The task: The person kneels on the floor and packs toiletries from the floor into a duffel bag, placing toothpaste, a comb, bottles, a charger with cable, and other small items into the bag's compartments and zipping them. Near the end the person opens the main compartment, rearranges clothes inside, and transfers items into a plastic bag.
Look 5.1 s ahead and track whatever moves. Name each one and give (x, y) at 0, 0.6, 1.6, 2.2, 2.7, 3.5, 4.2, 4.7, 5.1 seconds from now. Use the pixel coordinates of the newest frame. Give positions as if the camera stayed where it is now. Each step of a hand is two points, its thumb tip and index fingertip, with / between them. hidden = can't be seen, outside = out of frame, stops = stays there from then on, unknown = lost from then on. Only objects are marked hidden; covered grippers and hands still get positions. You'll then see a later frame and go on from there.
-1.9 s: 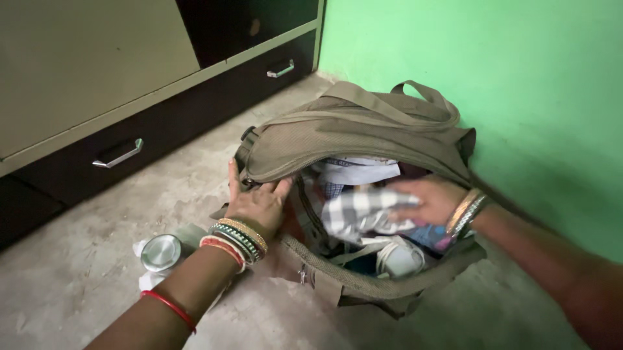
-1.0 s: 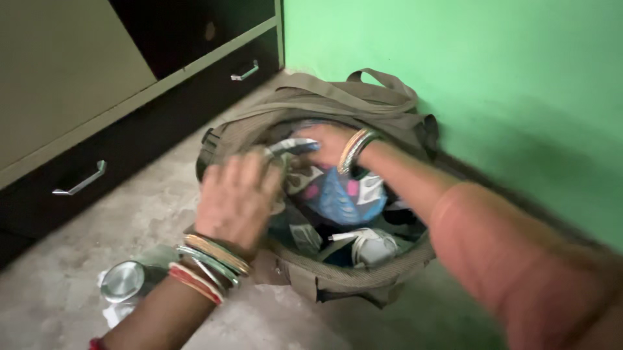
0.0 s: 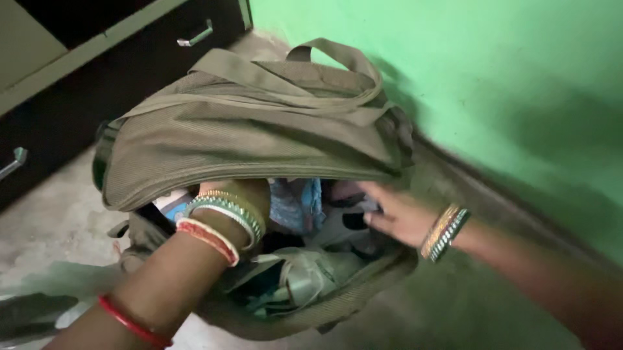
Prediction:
folded leaf-print and checkered cloth bundle: (282, 199) (276, 200) (264, 220) (250, 219) stops
maroon leather wallet: (343, 190) hidden hidden (373, 215) (380, 191) (268, 161) (350, 225) (345, 175) (358, 176)
olive duffel bag: (263, 180) (269, 185) (269, 185) (269, 185) (269, 185) (265, 194) (273, 196) stops
left hand: (253, 208)/(250, 188) (201, 226)/(199, 215) (212, 247)/(215, 243) (231, 233)/(233, 223) (335, 206)/(324, 175) (263, 173)/(254, 157) (335, 230)/(316, 203) (337, 243)/(333, 211) (355, 285)/(354, 264)
right hand: (368, 217)/(357, 189) (348, 176)/(350, 163) (347, 179)/(347, 156) (411, 217)/(429, 209) (422, 189)/(418, 183) (410, 301)/(396, 289) (370, 247)/(354, 210) (366, 183)/(356, 159) (388, 228)/(364, 220)

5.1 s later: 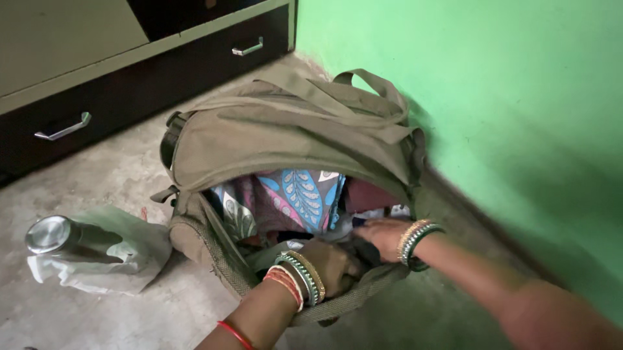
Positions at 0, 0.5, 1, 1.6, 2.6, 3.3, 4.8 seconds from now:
small clear plastic bag of medicines: hidden (372, 225) (347, 210) (134, 123) (72, 118) (259, 225) (198, 211)
steel bottle in a white plastic bag: (92, 247) (92, 247) (92, 247) (92, 247) (314, 109) (380, 201) (277, 228)
left hand: (346, 285)/(347, 268) (355, 252)/(338, 213) (315, 204)/(322, 181) (86, 105)/(107, 117) (5, 108)/(34, 109) (232, 182)/(248, 188) (180, 190)/(187, 176)
right hand: (381, 246)/(361, 235) (384, 200)/(378, 190) (387, 109)/(372, 106) (162, 159)/(141, 156) (316, 123)/(327, 87) (392, 224)/(393, 148) (206, 193)/(211, 178)

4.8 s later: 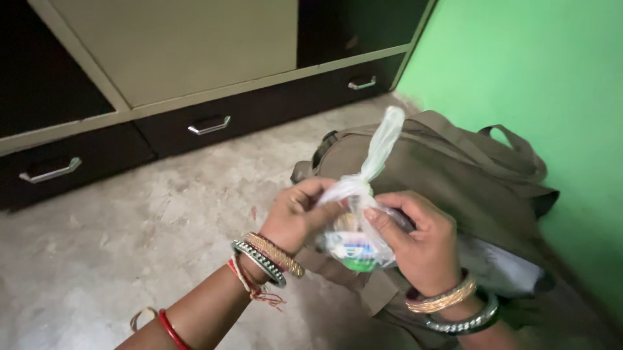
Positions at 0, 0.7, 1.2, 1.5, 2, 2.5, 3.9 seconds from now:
small clear plastic bag of medicines: (355, 226) (340, 240) (353, 220) (338, 231) (336, 213) (315, 227) (252, 265)
left hand: (341, 203)/(345, 192) (333, 193)/(332, 196) (324, 175)/(327, 170) (333, 180)/(344, 173) (321, 175)/(332, 165) (316, 214)/(314, 207) (229, 238)/(226, 237)
right hand: (372, 212)/(376, 201) (371, 227)/(372, 213) (406, 210)/(401, 206) (394, 219)/(411, 203) (315, 234)/(316, 219) (273, 242)/(253, 239) (292, 292)/(294, 291)

